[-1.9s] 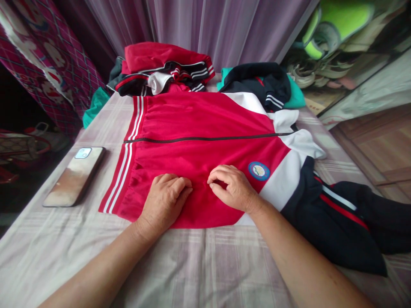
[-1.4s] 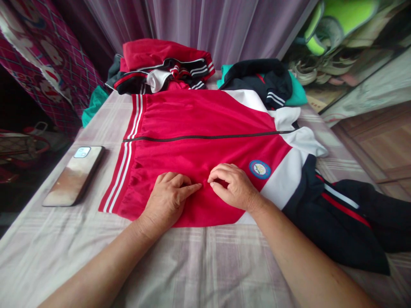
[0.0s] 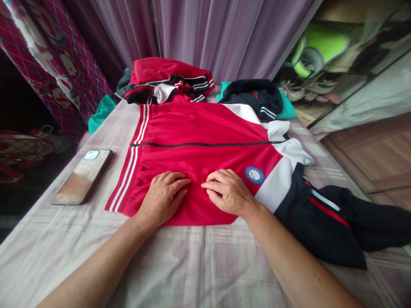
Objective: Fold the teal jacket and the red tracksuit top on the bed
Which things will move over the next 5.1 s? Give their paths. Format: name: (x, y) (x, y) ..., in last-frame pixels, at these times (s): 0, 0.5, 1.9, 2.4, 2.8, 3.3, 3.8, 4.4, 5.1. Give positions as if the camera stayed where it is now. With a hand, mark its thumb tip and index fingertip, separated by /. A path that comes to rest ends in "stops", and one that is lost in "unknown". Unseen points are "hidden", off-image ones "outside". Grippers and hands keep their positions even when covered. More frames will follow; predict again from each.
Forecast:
left hand: (186, 189)/(192, 181) (183, 186)/(187, 177) (125, 185)/(122, 183) (128, 186)/(123, 184) (127, 184)/(124, 185) (119, 183)/(121, 172) (121, 184)/(125, 177) stops
right hand: (207, 188)/(201, 188) (204, 196)/(196, 186) (295, 160)/(298, 163) (298, 163)/(293, 162) unknown

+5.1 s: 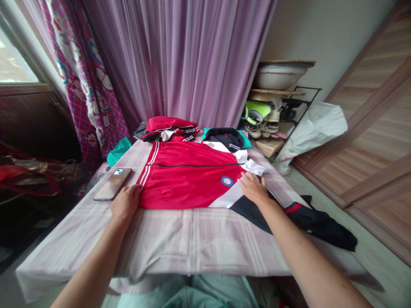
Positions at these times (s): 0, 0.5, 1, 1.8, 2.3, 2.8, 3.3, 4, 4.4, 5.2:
left hand: (140, 187)/(141, 185) (138, 188)/(140, 186) (159, 192)/(160, 190) (171, 188)/(170, 188) (176, 186)/(177, 188) (182, 185)/(182, 187) (182, 186)/(184, 186) (186, 184)/(184, 187) (187, 186)/(188, 184) (191, 192)/(191, 191)
right hand: (238, 180)/(239, 174) (222, 191)/(221, 182) (223, 192)/(221, 183) (219, 190)/(215, 182) (191, 199)/(187, 192) (191, 200)/(186, 193) (191, 201)/(187, 192) (192, 201)/(188, 194) (193, 200)/(188, 193) (199, 194)/(195, 193)

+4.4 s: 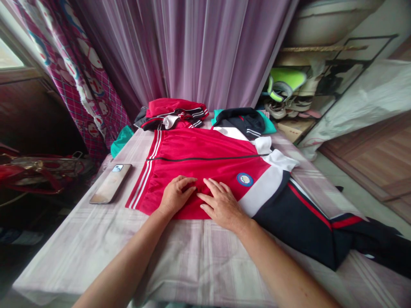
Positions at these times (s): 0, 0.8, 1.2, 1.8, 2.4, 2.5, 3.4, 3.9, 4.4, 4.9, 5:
left hand: (194, 186)/(196, 183) (199, 194)/(199, 191) (198, 197)/(202, 191) (198, 197)/(204, 191) (194, 196)/(201, 190) (195, 197)/(203, 191) (158, 181)/(160, 175) (175, 191)/(177, 178) (176, 197)/(181, 186) (178, 187)/(182, 186) (180, 188)/(183, 191)
right hand: (202, 204)/(196, 195) (209, 196)/(204, 193) (209, 197)/(204, 193) (209, 197)/(204, 193) (210, 197)/(203, 190) (209, 198)/(202, 190) (208, 199)/(201, 190) (197, 192)/(194, 176) (192, 202)/(190, 184) (204, 160)/(201, 158) (208, 145)/(204, 142)

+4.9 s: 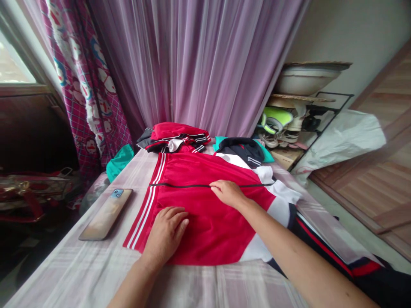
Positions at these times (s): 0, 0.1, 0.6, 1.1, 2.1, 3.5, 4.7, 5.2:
left hand: (187, 219)/(189, 216) (190, 220)/(191, 224) (196, 231)/(196, 230) (197, 230)/(197, 233) (177, 214)/(180, 206) (161, 202)/(164, 194) (160, 187)/(150, 192) (160, 179)/(154, 184)
right hand: (212, 187)/(208, 184) (214, 171)/(210, 168) (208, 153)/(210, 153) (194, 155)/(191, 151) (183, 182)/(179, 174) (264, 207)/(268, 199) (275, 183)/(282, 184) (284, 183)/(284, 185)

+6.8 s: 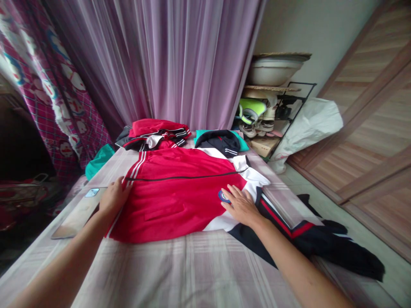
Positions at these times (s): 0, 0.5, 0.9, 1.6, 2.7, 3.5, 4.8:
left hand: (131, 183)/(123, 178) (170, 236)/(170, 229) (146, 235)/(154, 234) (152, 204)/(155, 197) (157, 210)/(156, 195) (158, 210)/(156, 195) (142, 206)/(146, 201)
right hand: (222, 202)/(220, 189) (226, 229)/(219, 224) (238, 225)/(224, 226) (209, 193)/(205, 183) (265, 198)/(264, 198) (244, 194)/(242, 186) (219, 196)/(221, 186)

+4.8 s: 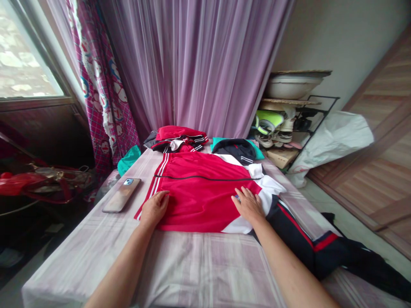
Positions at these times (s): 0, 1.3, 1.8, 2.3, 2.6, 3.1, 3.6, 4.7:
left hand: (167, 196)/(169, 193) (176, 201)/(174, 192) stops

